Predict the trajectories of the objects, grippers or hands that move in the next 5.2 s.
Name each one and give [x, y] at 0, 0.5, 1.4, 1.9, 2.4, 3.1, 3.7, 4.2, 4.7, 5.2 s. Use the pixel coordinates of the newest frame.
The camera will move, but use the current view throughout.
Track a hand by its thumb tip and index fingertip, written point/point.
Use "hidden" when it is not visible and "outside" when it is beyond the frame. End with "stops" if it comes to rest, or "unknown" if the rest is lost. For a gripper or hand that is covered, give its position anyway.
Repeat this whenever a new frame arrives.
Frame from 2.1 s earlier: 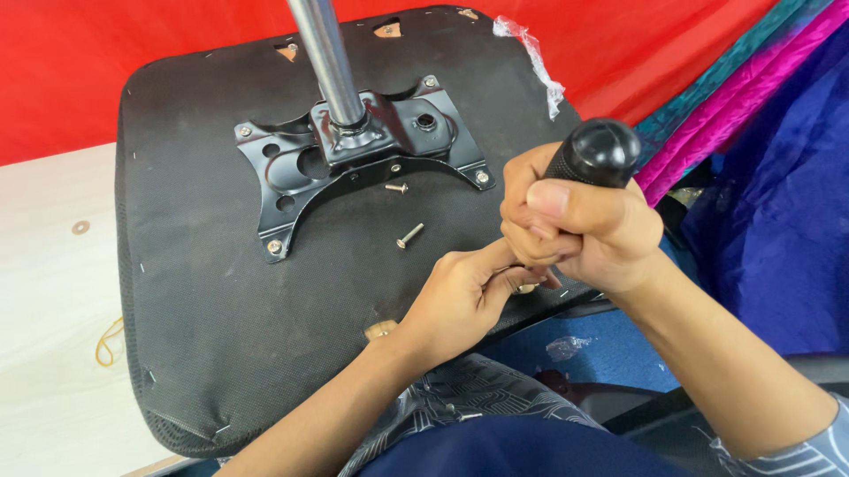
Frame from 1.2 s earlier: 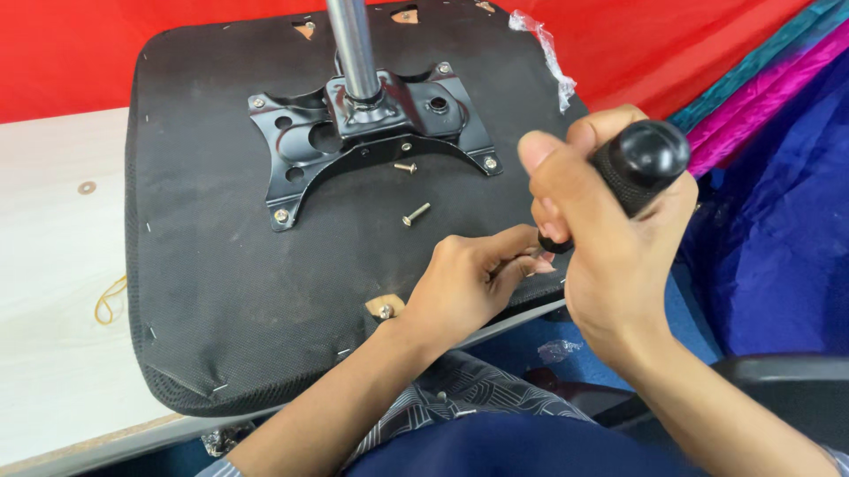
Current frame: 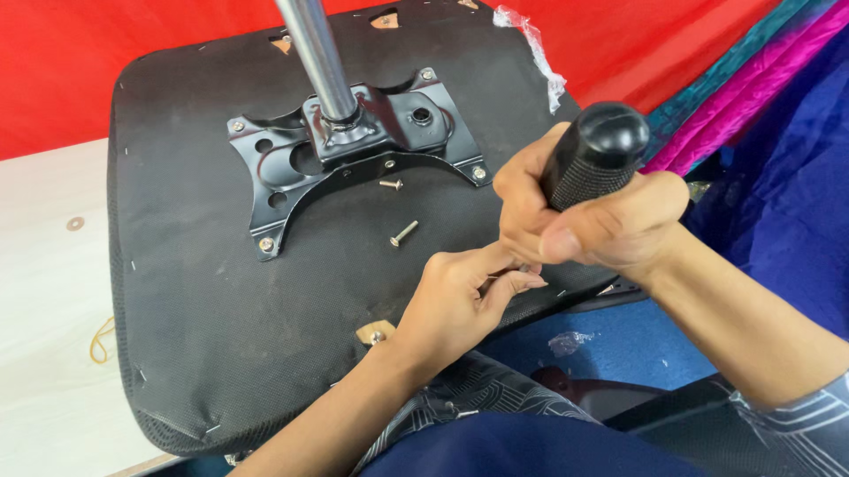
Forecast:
black-handled screwdriver: [584, 172] [632, 207] [558, 170] [568, 162] [509, 197] [570, 159] [618, 171] [599, 157] [627, 168] [791, 149]
short silver screw: [390, 184] [390, 184] [390, 184] [390, 184] [390, 184] [390, 184] [390, 184] [390, 184] [390, 184] [398, 201]
left hand: [532, 276]/[536, 261] [527, 280]/[540, 260] [520, 285]/[528, 281] [515, 272]/[525, 257] [513, 272]/[521, 258] [518, 268]/[523, 259] [520, 275]/[533, 260] [535, 281]/[535, 268] [520, 275]/[534, 256] [392, 245]/[404, 211]
right hand: [573, 249]/[574, 226] [579, 207]/[570, 231] [527, 231]/[541, 227] [504, 148]/[538, 201] [426, 234]/[477, 236] [530, 150]/[548, 188] [545, 178]/[577, 215] [559, 174]/[592, 193] [560, 143]/[585, 187] [820, 72]/[807, 141]

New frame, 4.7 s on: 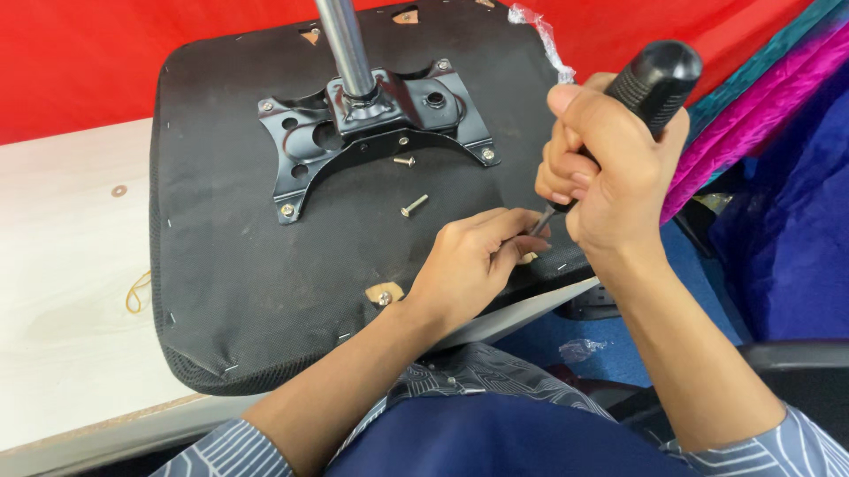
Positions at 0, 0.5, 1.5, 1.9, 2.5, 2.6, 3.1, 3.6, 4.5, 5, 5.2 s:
black-handled screwdriver: [621, 126] [784, 121] outside outside [839, 82] [831, 85] [776, 103] [756, 95] [743, 87] [741, 110] [763, 96]
short silver screw: [405, 160] [413, 173] hidden hidden [628, 219] hidden hidden hidden hidden hidden [624, 225]
left hand: [524, 240]/[538, 222] [405, 210]/[418, 179] [608, 208]/[630, 192] [611, 229]/[637, 211] [625, 226]/[639, 203] [626, 222]/[643, 197] [620, 223]/[636, 209] [621, 231]/[635, 218] [628, 229]/[631, 209] [619, 217]/[647, 172] [626, 229]/[644, 179]
right hand: [561, 103]/[582, 145] [810, 47]/[799, 115] [843, 92]/[848, 146] [810, 76]/[819, 129] [773, 63]/[783, 118] [773, 63]/[782, 118] [714, 71]/[724, 108] [717, 132]/[729, 82] [701, 152]/[705, 81] [669, 167]/[684, 124] [674, 142]/[682, 129]

